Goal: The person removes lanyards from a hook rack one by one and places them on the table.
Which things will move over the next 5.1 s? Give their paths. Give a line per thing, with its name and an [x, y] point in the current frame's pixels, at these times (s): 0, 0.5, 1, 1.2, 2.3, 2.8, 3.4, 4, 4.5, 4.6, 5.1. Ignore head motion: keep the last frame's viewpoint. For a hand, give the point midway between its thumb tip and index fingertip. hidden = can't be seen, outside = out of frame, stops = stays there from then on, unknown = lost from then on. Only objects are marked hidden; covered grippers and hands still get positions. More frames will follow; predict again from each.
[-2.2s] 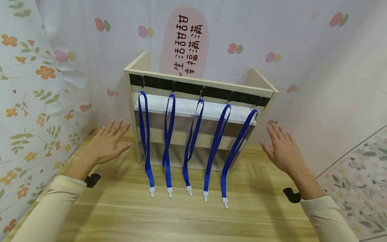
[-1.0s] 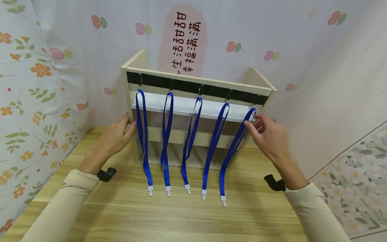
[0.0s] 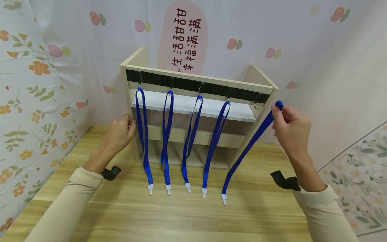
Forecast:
blue lanyard with white clip: [247, 149] [279, 138] [286, 132] [287, 137] [272, 163] [264, 173] stops
right hand: [276, 110] [315, 96] [309, 105] [313, 110] [279, 136] [274, 162] [274, 179] [273, 164] [275, 156] [274, 153] [260, 131]

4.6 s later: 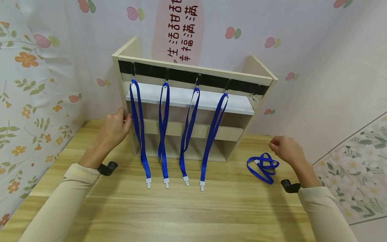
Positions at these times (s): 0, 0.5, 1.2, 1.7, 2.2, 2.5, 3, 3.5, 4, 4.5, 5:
blue lanyard with white clip: [212, 136] [212, 136] [211, 136] [214, 137] [229, 137] [249, 131] [258, 135] [262, 160] [251, 168] [237, 173] [237, 179]
right hand: [272, 146] [259, 124] [223, 110] [225, 107] [250, 105] [277, 95] [280, 109] [283, 129] [264, 140] [249, 162] [256, 174]

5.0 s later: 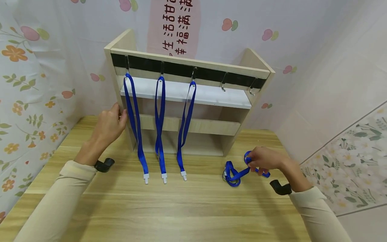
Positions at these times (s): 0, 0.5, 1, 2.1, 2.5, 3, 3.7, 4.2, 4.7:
blue lanyard with white clip: [234, 173] [229, 173] [228, 172] [225, 169] stops
blue lanyard with white clip: [185, 125] [185, 125] [185, 125] [185, 125] [185, 125] [184, 126] [189, 127] [201, 124] [206, 155]
right hand: [253, 168] [239, 173] [238, 177] [227, 135] [209, 117] [191, 100] [201, 93] [217, 86] [224, 126]

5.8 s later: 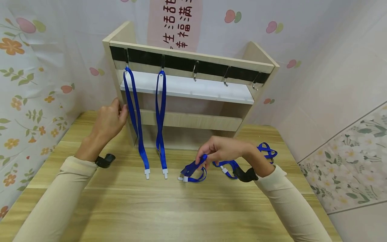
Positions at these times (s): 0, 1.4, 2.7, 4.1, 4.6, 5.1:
blue lanyard with white clip: [193, 170] [192, 177] stops
blue lanyard with white clip: [160, 120] [160, 120] [160, 120] [150, 131] [161, 184] [164, 182]
right hand: [203, 164] [194, 170] [162, 92] [155, 115] [162, 156] [152, 165]

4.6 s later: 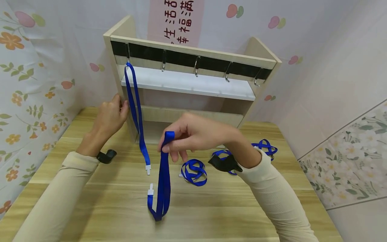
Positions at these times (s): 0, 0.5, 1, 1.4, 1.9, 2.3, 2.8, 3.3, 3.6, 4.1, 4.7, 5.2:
blue lanyard with white clip: [163, 180] [166, 178] [159, 192] [163, 191] [159, 194] [161, 190] stops
blue lanyard with white clip: [137, 116] [137, 116] [137, 116] [137, 116] [137, 116] [137, 116] [137, 116] [135, 122] [135, 120] [129, 112] [121, 114] [153, 135]
right hand: [164, 152] [154, 161] [166, 191] [171, 182] [157, 190] [157, 171] [146, 119] [128, 101] [130, 93] [131, 77] [126, 94] [151, 113]

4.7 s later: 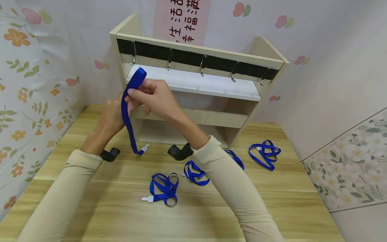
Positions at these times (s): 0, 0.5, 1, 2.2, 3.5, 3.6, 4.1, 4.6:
blue lanyard with white clip: [126, 113] [157, 134] [148, 149] [146, 157] stops
right hand: [131, 93] [155, 112] [145, 130] [151, 153] [145, 150] [146, 150] [149, 157] [148, 148]

